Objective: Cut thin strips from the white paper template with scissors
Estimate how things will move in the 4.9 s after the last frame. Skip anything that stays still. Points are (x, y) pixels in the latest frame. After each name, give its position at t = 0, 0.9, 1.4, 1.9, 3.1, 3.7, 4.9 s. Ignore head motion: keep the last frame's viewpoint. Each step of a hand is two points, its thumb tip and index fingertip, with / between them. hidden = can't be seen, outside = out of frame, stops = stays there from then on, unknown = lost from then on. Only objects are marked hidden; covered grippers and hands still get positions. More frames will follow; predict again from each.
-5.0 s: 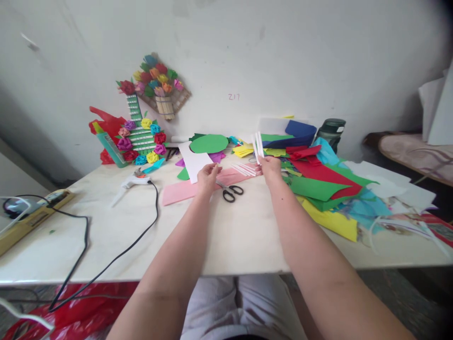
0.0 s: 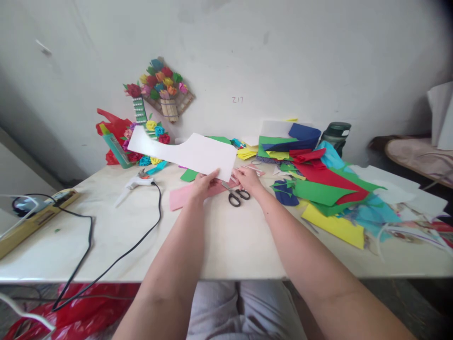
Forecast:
white paper template: (195, 154) (184, 158) (176, 160) (178, 161) (182, 162) stops
black-handled scissors: (234, 195) (231, 190) (232, 181) (224, 184) stops
left hand: (220, 170)/(218, 173) (212, 168)/(211, 170) (205, 164)/(205, 165) stops
right hand: (232, 170)/(234, 179) (236, 193)/(233, 189) (224, 178)/(227, 179) (213, 176)/(219, 182) (212, 179)/(217, 182) stops

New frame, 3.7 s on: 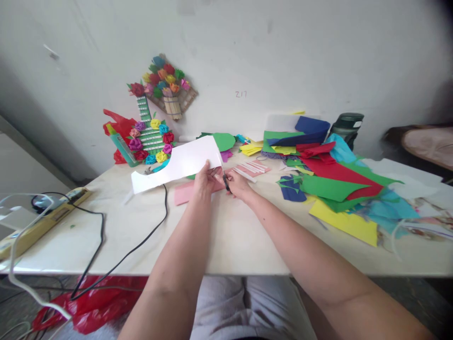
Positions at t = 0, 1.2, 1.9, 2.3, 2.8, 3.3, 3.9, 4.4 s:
right hand: (215, 176)/(221, 179) (217, 178)/(221, 181) (217, 176)/(221, 179) (218, 177)/(222, 176) (218, 178)/(226, 167) (219, 177)/(225, 167) (222, 175)/(229, 167) (222, 174)/(229, 166)

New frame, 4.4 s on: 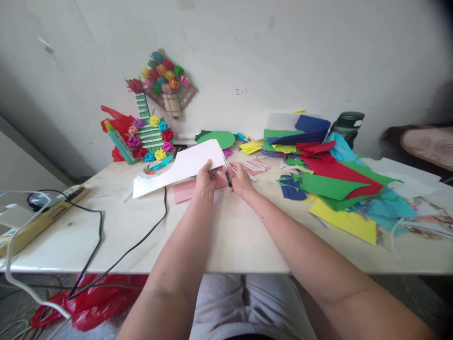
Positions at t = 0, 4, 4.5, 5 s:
left hand: (211, 161)/(208, 158) (218, 164)/(217, 162) stops

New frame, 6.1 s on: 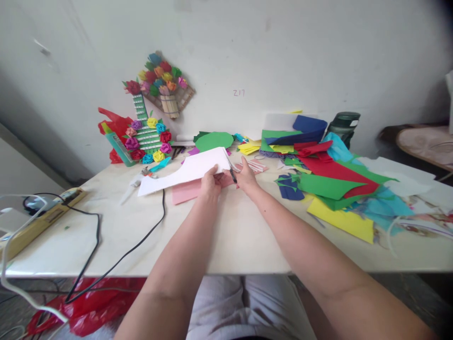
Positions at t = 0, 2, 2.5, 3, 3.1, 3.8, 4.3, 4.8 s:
white paper template: (195, 168) (196, 167) (196, 164) (173, 162) (167, 163) (214, 149) (230, 128) (227, 131)
black-handled scissors: (233, 175) hidden (233, 173) (227, 179) (225, 181) (252, 160) (258, 156) (245, 162)
left hand: (218, 167)/(217, 164) (220, 167)/(219, 164) (221, 163)/(220, 163) (203, 161)/(204, 161) (200, 161)/(201, 160) (223, 172)/(223, 165) (222, 161)/(223, 162) (215, 160)/(213, 165)

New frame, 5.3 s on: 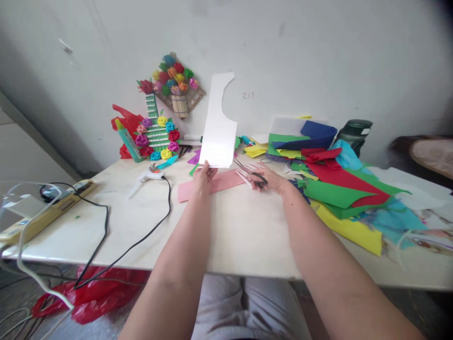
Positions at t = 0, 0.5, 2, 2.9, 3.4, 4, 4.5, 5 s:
white paper template: (218, 129) (224, 134) (236, 138) (236, 140) stops
black-handled scissors: (253, 175) (255, 180) (251, 182) stops
right hand: (246, 176)/(251, 184) (250, 184)/(254, 188) (242, 187)/(247, 189) (241, 187)/(247, 189) (243, 187)/(246, 189) (245, 187)/(247, 189) (242, 189)/(247, 190) (242, 189)/(242, 188)

